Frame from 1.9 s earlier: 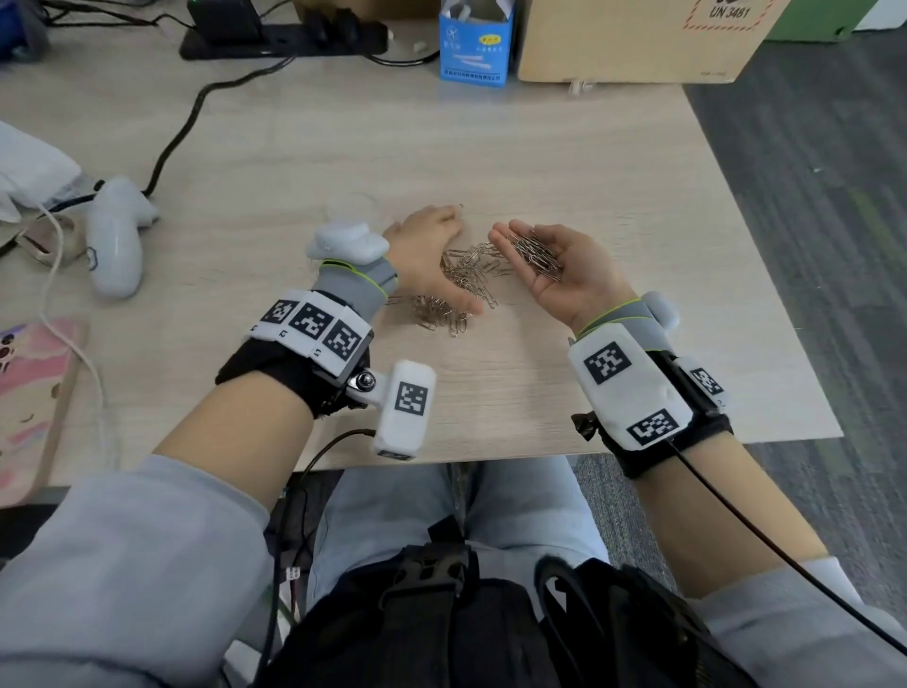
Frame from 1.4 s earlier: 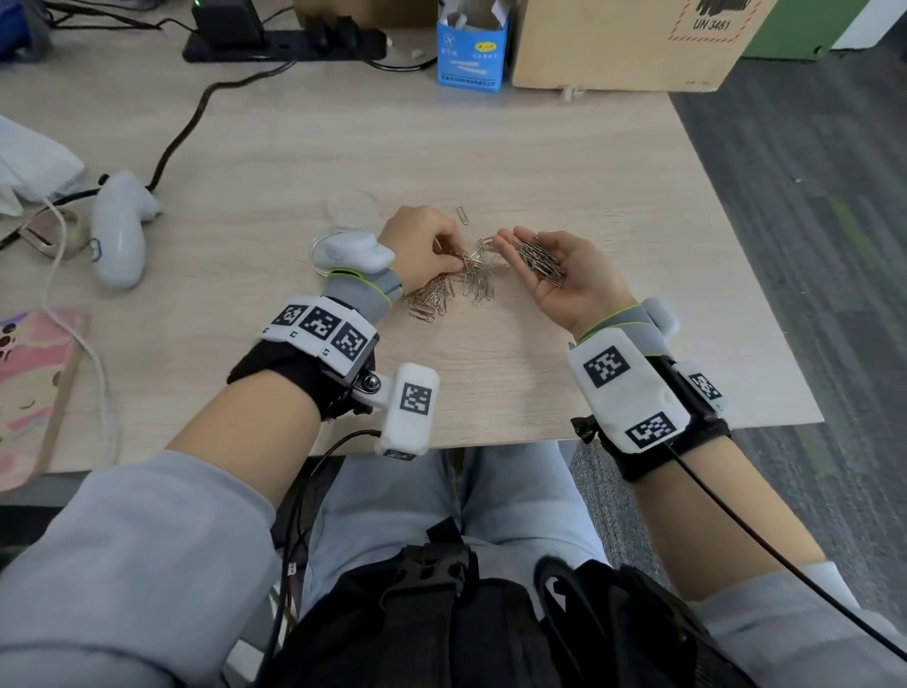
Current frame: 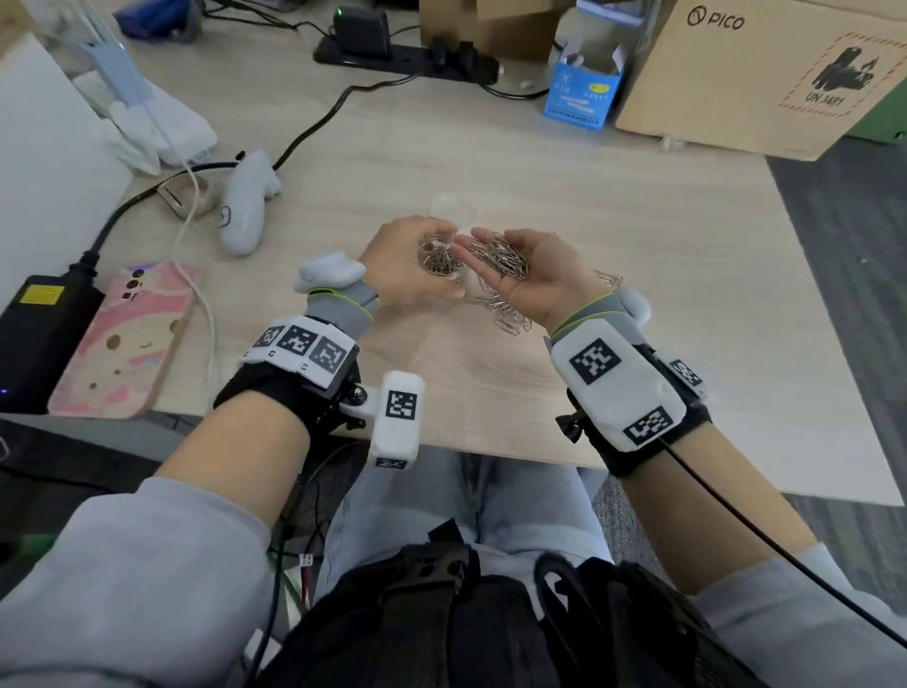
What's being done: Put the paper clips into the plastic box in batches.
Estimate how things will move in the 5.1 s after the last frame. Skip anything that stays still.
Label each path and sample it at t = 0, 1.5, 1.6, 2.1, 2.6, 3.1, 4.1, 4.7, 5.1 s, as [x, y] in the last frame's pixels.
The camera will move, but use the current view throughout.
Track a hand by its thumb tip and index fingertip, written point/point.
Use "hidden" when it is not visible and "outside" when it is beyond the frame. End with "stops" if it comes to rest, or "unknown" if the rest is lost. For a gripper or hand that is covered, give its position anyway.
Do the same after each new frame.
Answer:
bunch of silver paper clips: [499, 258] [511, 302] [511, 302] [560, 294] [565, 299] [554, 309] [565, 303] [556, 307] [560, 312]
left hand: [467, 297]/[452, 235] [463, 287]/[453, 234] [468, 287]/[460, 228] [531, 291]/[523, 244] [553, 268]/[554, 230] [552, 282]/[567, 266] [584, 349]/[553, 288] [566, 279]/[561, 267] [628, 295]/[639, 277]
right hand: [498, 239]/[478, 233] [535, 239]/[515, 236] [554, 244]/[539, 240] [613, 292]/[613, 281] [600, 284]/[600, 263] [573, 294]/[558, 276] [608, 303]/[593, 282] [619, 286]/[602, 275] [619, 266]/[605, 254]

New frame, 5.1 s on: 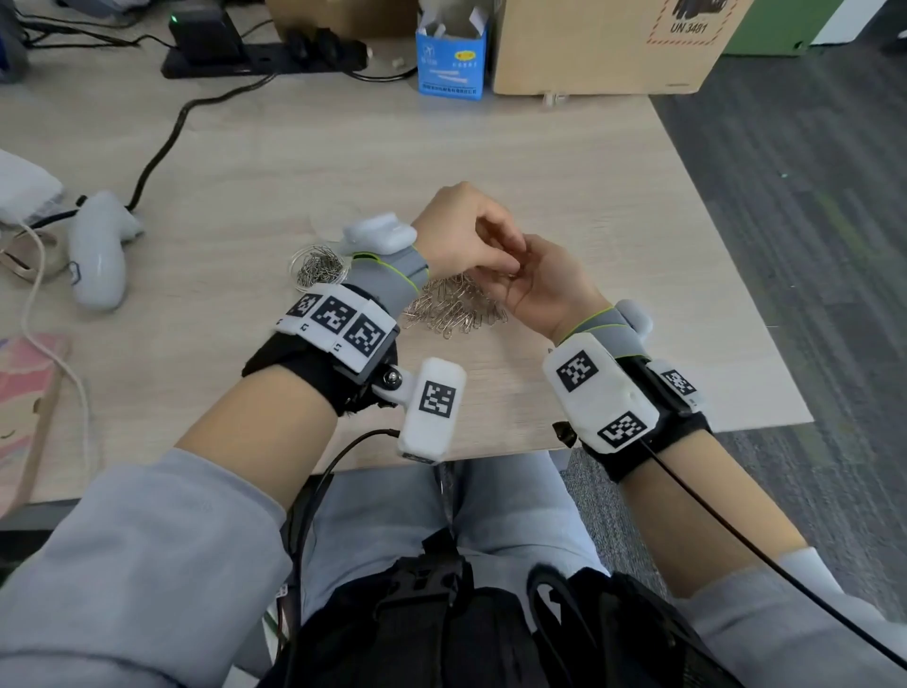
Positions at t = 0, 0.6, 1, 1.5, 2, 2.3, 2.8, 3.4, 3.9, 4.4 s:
bunch of silver paper clips: [455, 302] [466, 286] [446, 296] [463, 296] [563, 282] [561, 289] [519, 287] [497, 278] [444, 265] [371, 263]
left hand: [517, 271]/[524, 250] [484, 310]/[484, 273] [468, 272]/[466, 260] [542, 261]/[556, 241] [540, 304]/[524, 261] [514, 310]/[496, 288] [450, 326]/[451, 291] [462, 260]/[458, 241] [435, 255]/[442, 240] [303, 239]/[332, 228]
right hand: [507, 241]/[486, 233] [535, 250]/[510, 249] [536, 251]/[511, 250] [530, 237]/[510, 221] [558, 252]/[544, 248] [556, 259]/[543, 255] [519, 259]/[498, 257] [503, 254]/[480, 256] [432, 238]/[409, 231] [359, 233]/[330, 241]

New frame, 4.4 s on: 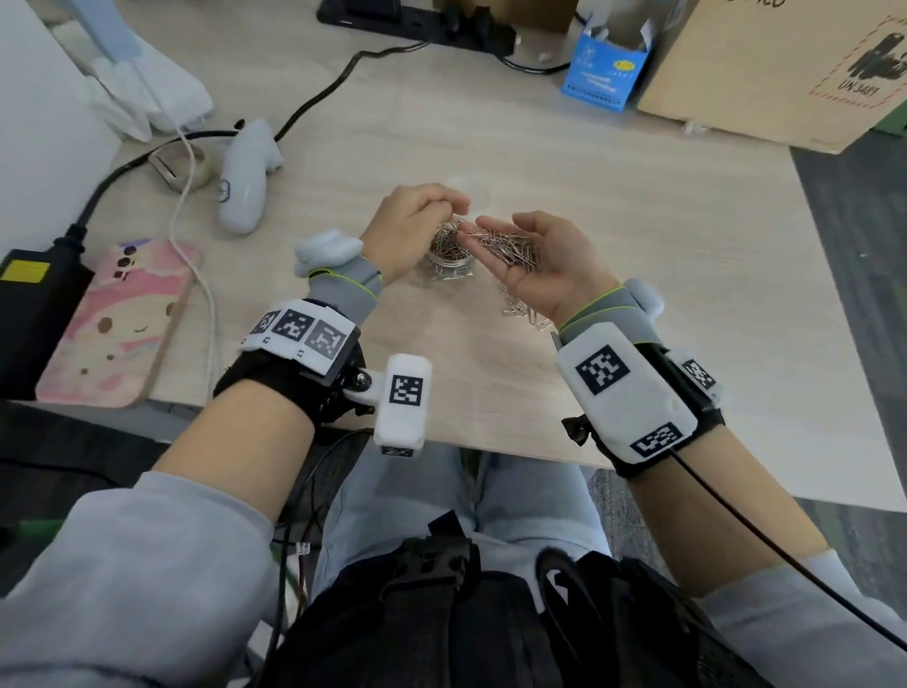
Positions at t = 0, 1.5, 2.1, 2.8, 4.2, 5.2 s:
bunch of silver paper clips: [507, 250] [544, 294] [560, 304] [556, 301] [621, 298] [629, 305]
left hand: [448, 211]/[472, 206] [456, 221]/[476, 212] [537, 304]/[525, 302] [552, 331]/[561, 273] [637, 282]/[647, 266] [567, 289]/[566, 279]
right hand: [505, 218]/[478, 219] [573, 240]/[552, 228] [576, 293]/[565, 272] [540, 324]/[565, 288] [627, 267]/[616, 268] [642, 279]/[612, 276]

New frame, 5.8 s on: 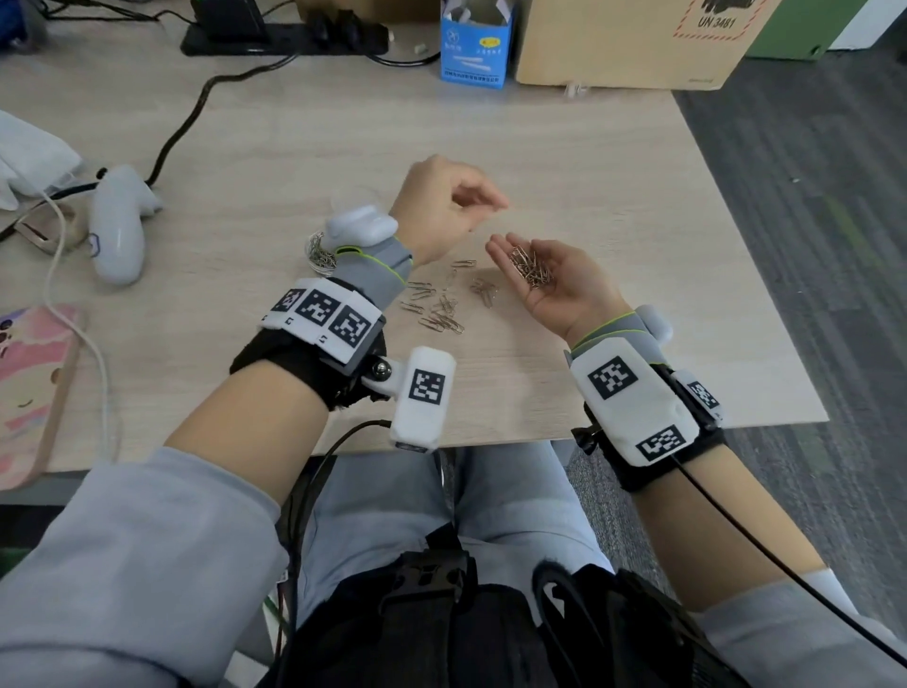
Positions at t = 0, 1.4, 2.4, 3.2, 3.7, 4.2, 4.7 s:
bunch of silver paper clips: [530, 265] [529, 283] [366, 238] [325, 256] stops
left hand: [494, 215]/[505, 207] [459, 289]/[451, 278] [323, 216]/[351, 220] [325, 229]/[338, 222] [330, 244]/[336, 222] [319, 238]/[324, 228] [306, 266]/[301, 276]
right hand: [524, 244]/[505, 239] [527, 264]/[509, 257] [377, 202]/[345, 220] [346, 185]/[336, 213] [361, 229]/[340, 232] [358, 239]/[346, 241] [360, 247]/[354, 255]

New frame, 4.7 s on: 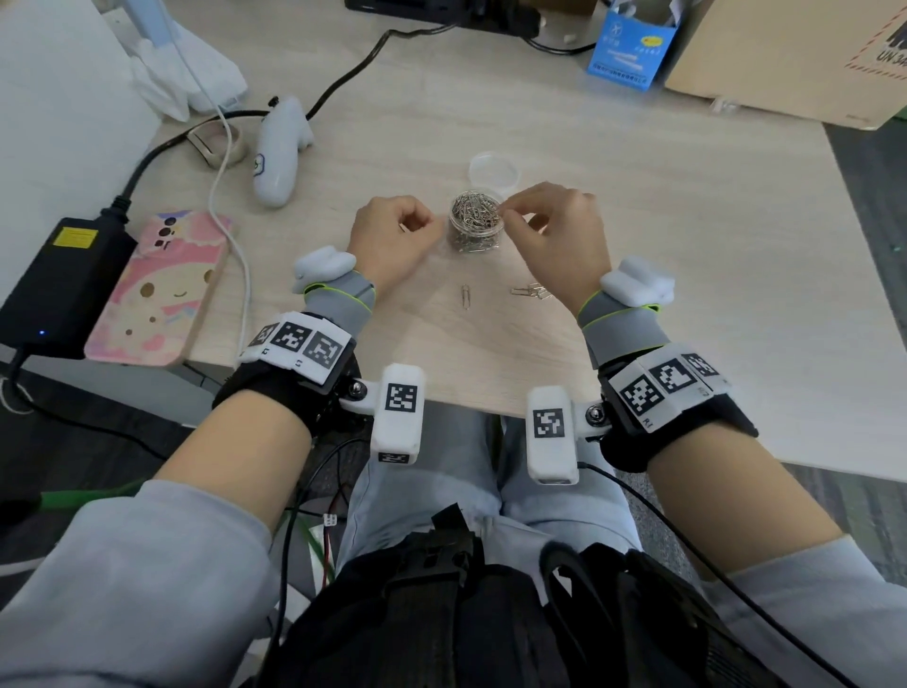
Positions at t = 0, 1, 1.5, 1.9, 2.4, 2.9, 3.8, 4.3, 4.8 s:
left hand: [444, 223]/[439, 231] [499, 201]/[493, 195] [527, 288]/[528, 262] [532, 293]/[528, 283] [533, 288]/[525, 288] [530, 260]/[528, 262] [471, 187]/[467, 180] [464, 191]/[466, 187] [456, 211]/[447, 196]
right hand: [510, 212]/[496, 220] [535, 288]/[532, 275] [536, 286]/[537, 280] [546, 314]/[558, 290] [544, 289]/[549, 284] [550, 277]/[552, 277] [496, 199]/[505, 202] [516, 184]/[502, 192] [499, 286]/[502, 283]

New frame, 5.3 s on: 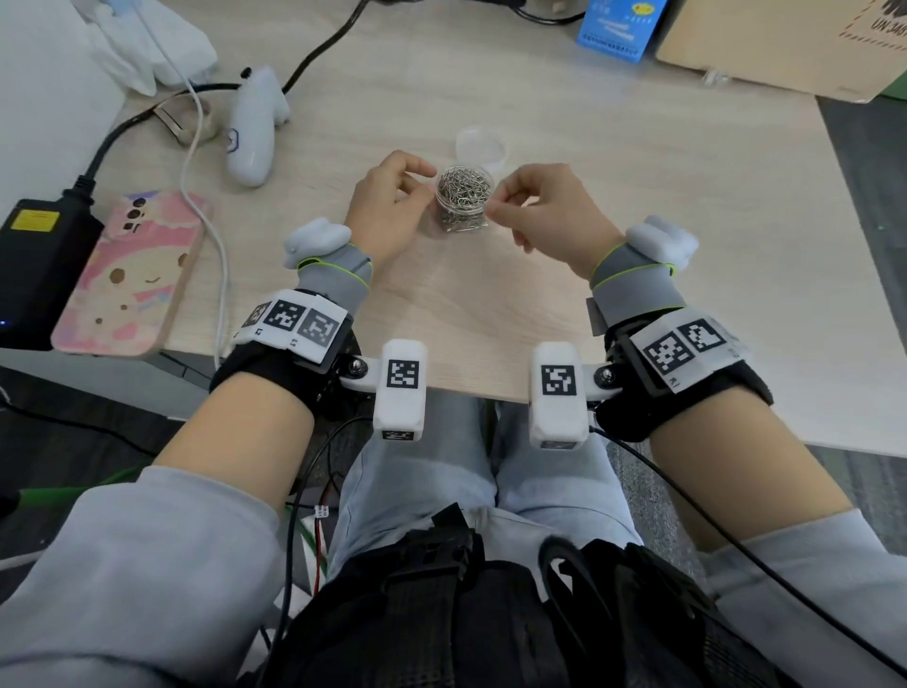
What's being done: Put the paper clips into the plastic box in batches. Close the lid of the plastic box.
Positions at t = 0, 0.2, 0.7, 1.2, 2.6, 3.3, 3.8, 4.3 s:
small round clear plastic box: [463, 197] [463, 197] [463, 197] [463, 197] [464, 180] [490, 186] [544, 180] [561, 181]
round clear plastic lid: [480, 148] [480, 148] [478, 152] [495, 154] [482, 168] [511, 175] [557, 170] [566, 173]
bunch of silver paper clips: [463, 190] [463, 190] [463, 190] [463, 190] [460, 185] [485, 189] [540, 183] [562, 178]
left hand: [425, 186]/[432, 174] [436, 166]/[439, 168] [430, 157]/[433, 166] [427, 160]/[438, 161] [494, 208]/[488, 167] [514, 229]/[511, 191] [579, 209]/[557, 172] [581, 224]/[554, 165]
right hand: [486, 207]/[495, 208] [467, 183]/[477, 180] [494, 142]/[513, 148] [520, 135]/[521, 137] [481, 185]/[488, 144] [504, 198]/[504, 158] [537, 171]/[561, 145] [589, 159]/[588, 145]

